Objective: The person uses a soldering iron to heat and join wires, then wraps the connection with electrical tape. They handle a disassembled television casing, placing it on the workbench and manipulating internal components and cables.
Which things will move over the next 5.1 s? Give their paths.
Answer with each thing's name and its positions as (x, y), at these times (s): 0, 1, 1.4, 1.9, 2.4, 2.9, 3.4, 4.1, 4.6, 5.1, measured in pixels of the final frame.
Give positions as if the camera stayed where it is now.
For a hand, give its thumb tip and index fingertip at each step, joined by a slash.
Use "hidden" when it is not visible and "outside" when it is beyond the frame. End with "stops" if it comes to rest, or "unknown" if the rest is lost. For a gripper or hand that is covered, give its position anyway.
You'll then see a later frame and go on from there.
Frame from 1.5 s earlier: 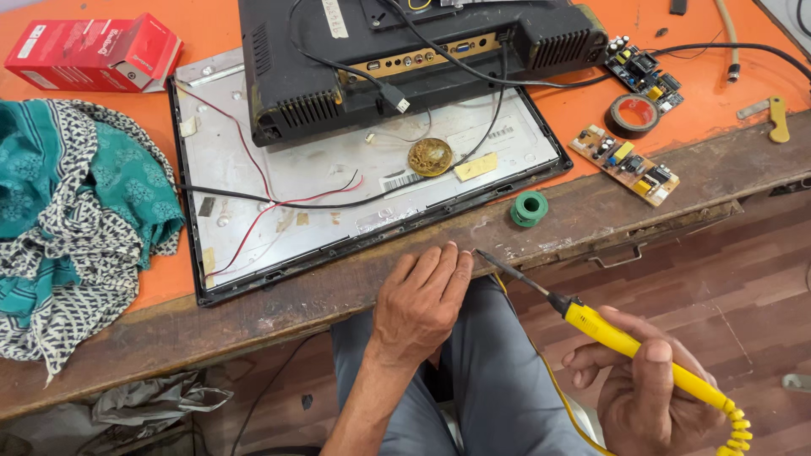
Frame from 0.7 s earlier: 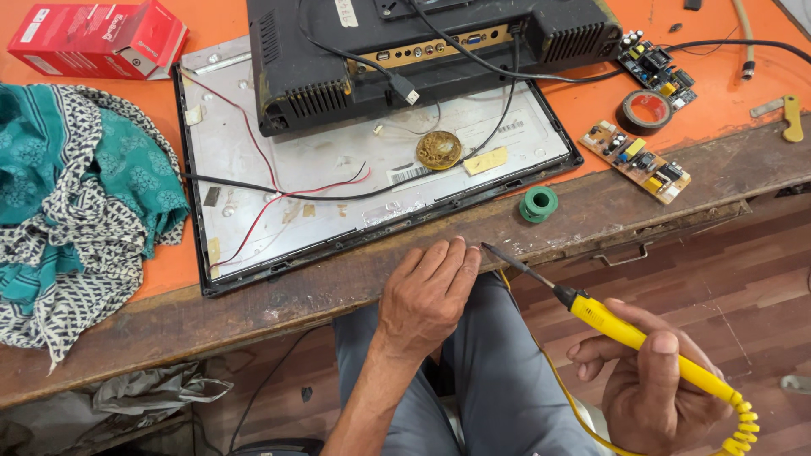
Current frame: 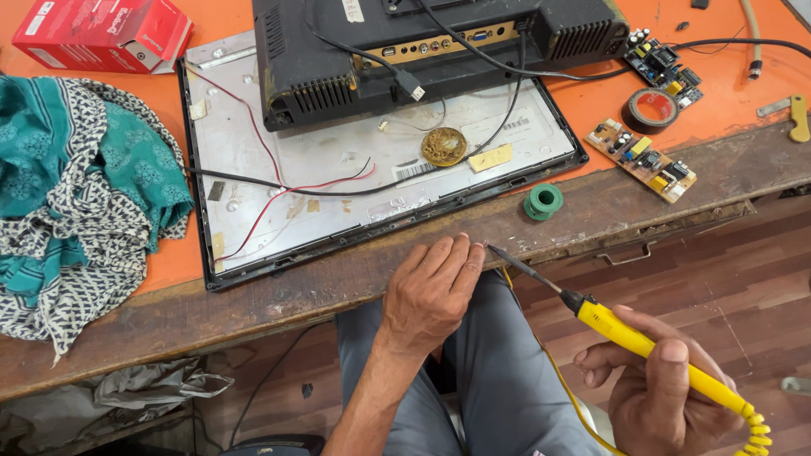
yellow soldering iron: (607, 323) (607, 325) (607, 324) (603, 327) (607, 331) (619, 329) (600, 309) (572, 327) (396, 304) (390, 248)
red and black panel lead wire: (280, 193) (280, 193) (280, 193) (280, 193) (280, 193) (280, 193) (264, 205) (290, 251) (266, 267) (268, 260)
short wire with white connector: hidden hidden hidden hidden hidden (486, 258) (435, 282) (363, 315) (326, 344) (359, 282)
left hand: (474, 259)/(476, 243) (474, 261)/(476, 242) (473, 262)/(474, 243) (474, 258)/(474, 242) (473, 263)/(474, 245) (454, 268)/(468, 239) (349, 180)/(352, 179) (362, 327)/(362, 320) (328, 358)/(326, 351) (362, 285)/(361, 283)
right hand: (677, 339)/(626, 317) (674, 342)/(626, 317) (675, 346)/(628, 318) (669, 345)/(622, 318) (675, 351)/(626, 321) (701, 363)/(644, 319) (673, 342)/(628, 302) (635, 361)/(590, 318) (369, 363)/(387, 339) (369, 281)/(382, 293)

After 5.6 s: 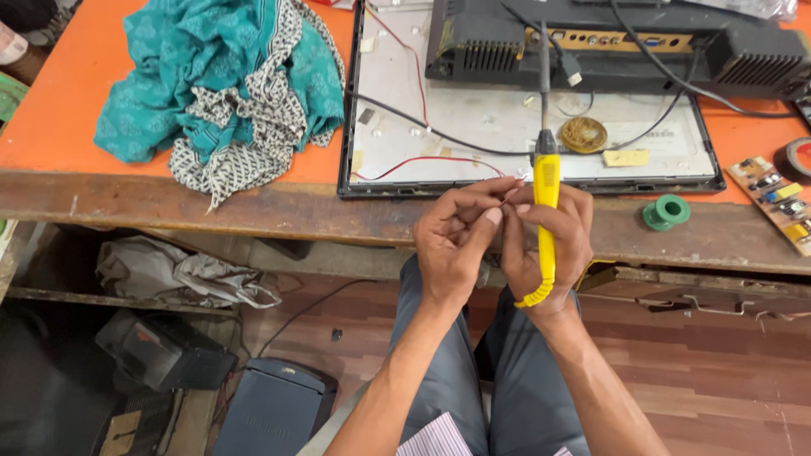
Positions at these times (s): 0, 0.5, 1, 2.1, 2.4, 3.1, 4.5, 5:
yellow soldering iron: (546, 181) (569, 191) (585, 186) (595, 191) (602, 201) (654, 274) (754, 306) (775, 316)
red and black panel lead wire: (437, 158) (436, 146) (445, 150) (449, 165) (448, 167) (437, 190) (448, 158) (439, 159)
short wire with white connector: (502, 206) (497, 207) (507, 208) (504, 221) (506, 221) (486, 257) hidden hidden
left hand: (493, 211)/(497, 202) (492, 212)/(495, 208) (491, 218)/(498, 219) (493, 224)/(500, 229) (499, 225)/(504, 230) (510, 243)/(503, 241) (582, 122)/(580, 125) (576, 109)/(569, 114)
right hand: (510, 202)/(527, 206) (516, 218)/(553, 219) (520, 212)/(564, 212) (519, 220)/(575, 217) (529, 228)/(583, 227) (589, 287)/(640, 297) (658, 307)/(733, 326) (683, 314)/(757, 337)

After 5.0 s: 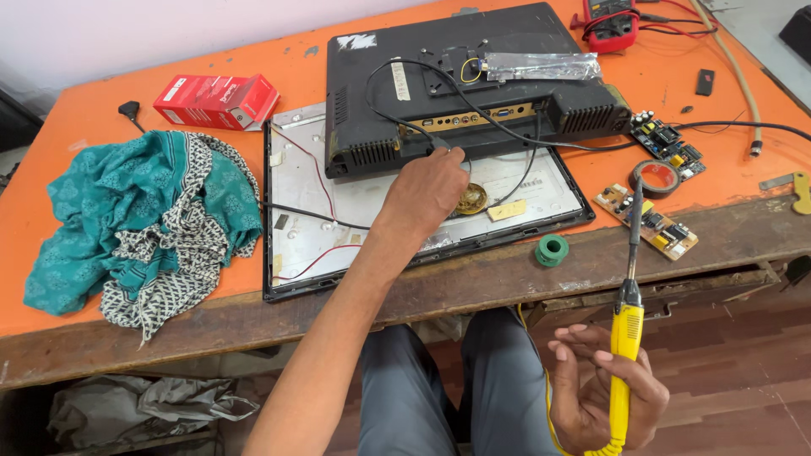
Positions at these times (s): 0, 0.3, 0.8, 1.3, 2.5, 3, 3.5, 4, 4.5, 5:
yellow soldering iron: (626, 331) (629, 334) (629, 334) (604, 336) (447, 282) (440, 289) (452, 306) (471, 318) (471, 318) (475, 303)
red and black panel lead wire: (345, 246) (342, 247) (342, 245) (339, 248) (319, 298) (324, 294) (324, 296) (324, 297) (330, 292) (328, 288)
short wire with white connector: hidden hidden hidden hidden (376, 344) (378, 341) (370, 382) (372, 370) (398, 343) (408, 346)
left hand: (451, 183)/(447, 187) (449, 183)/(445, 188) (456, 185)/(450, 191) (406, 242)/(405, 242) (377, 351)/(377, 345) (373, 353)/(371, 344) (381, 371)/(379, 371) (383, 353)/(383, 355) (399, 350)/(400, 338) (398, 351)/(395, 343)
right hand: (566, 344)/(615, 353) (564, 349)/(617, 353) (567, 348)/(617, 353) (549, 348)/(596, 358) (404, 331)/(434, 312) (400, 329)/(430, 322) (401, 329)/(434, 337) (414, 342)/(451, 347) (418, 352)/(456, 350) (421, 342)/(467, 332)

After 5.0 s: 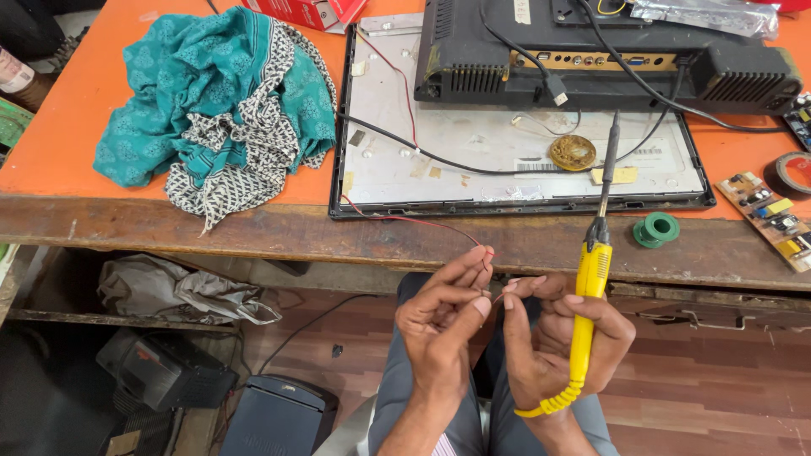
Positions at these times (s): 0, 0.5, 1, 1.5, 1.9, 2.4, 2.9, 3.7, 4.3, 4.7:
yellow soldering iron: (592, 270) (576, 291) (617, 284) (624, 262) (615, 234) (605, 217) (642, 262) (732, 356) (768, 379) outside
red and black panel lead wire: (418, 220) (420, 215) (418, 224) (415, 236) (423, 222) (421, 220) (421, 215) (428, 206) stops
short wire with white connector: (498, 299) (492, 292) (517, 289) (524, 277) (522, 266) (524, 256) (524, 258) (530, 257) (534, 258) (528, 253)
left hand: (484, 302)/(483, 293) (486, 295)/(488, 290) (474, 264)/(454, 249) (487, 260)/(487, 253) (495, 248)/(495, 250) (492, 241)/(491, 244) (493, 241)/(492, 246) (501, 243)/(500, 247) (504, 239)/(503, 246) (494, 239)/(493, 245)
right hand: (511, 298)/(580, 299) (493, 312)/(553, 318) (524, 302)/(593, 310) (537, 290)/(603, 287) (542, 272)/(596, 255) (544, 259)/(587, 236) (619, 288)/(624, 279) (797, 414)/(789, 355) outside/(802, 409) outside

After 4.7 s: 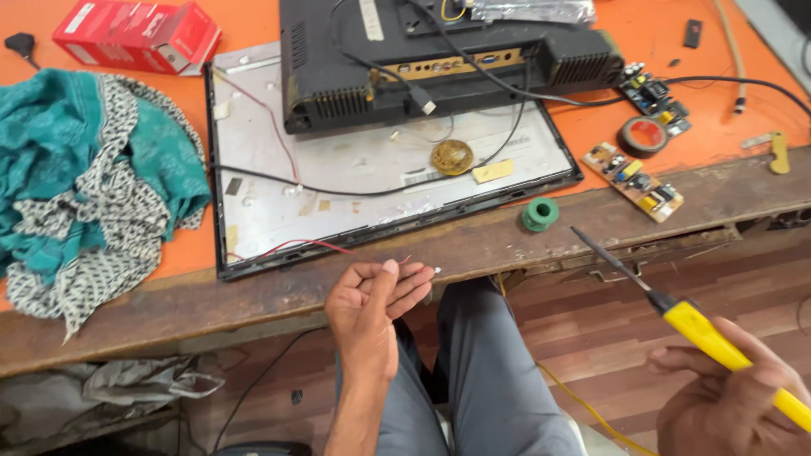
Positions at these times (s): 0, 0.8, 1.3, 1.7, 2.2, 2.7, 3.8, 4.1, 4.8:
yellow soldering iron: (691, 323) (662, 293) (659, 293) (658, 292) (658, 293) (655, 294) (536, 365) (529, 359) (525, 351)
right hand: (770, 389)/(719, 348) (731, 322)/(681, 300) (727, 320)/(679, 296) (724, 320)/(679, 296) (724, 323)/(677, 299) (722, 323)/(675, 299) (595, 399)/(568, 364) (593, 389)/(558, 355) (588, 385)/(550, 351)

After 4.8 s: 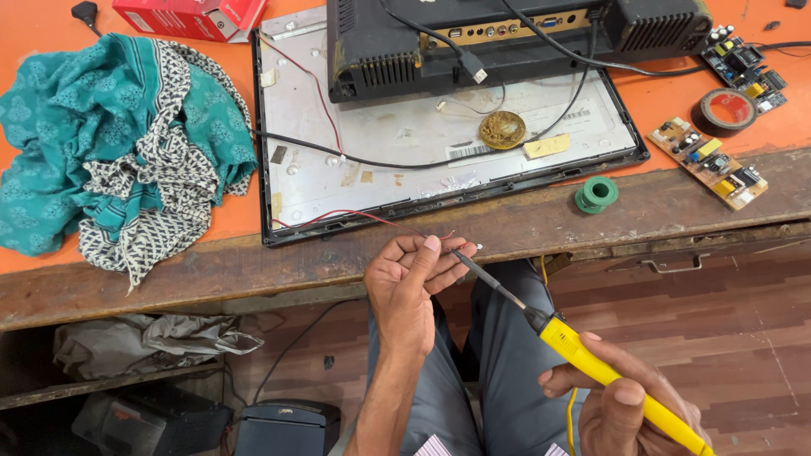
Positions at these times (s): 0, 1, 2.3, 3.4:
yellow soldering iron: (566, 343) (568, 344) (581, 351) (726, 342)
right hand: (637, 387)/(594, 346) (636, 387)/(599, 343) (662, 405)/(612, 354) (796, 450)/(766, 373)

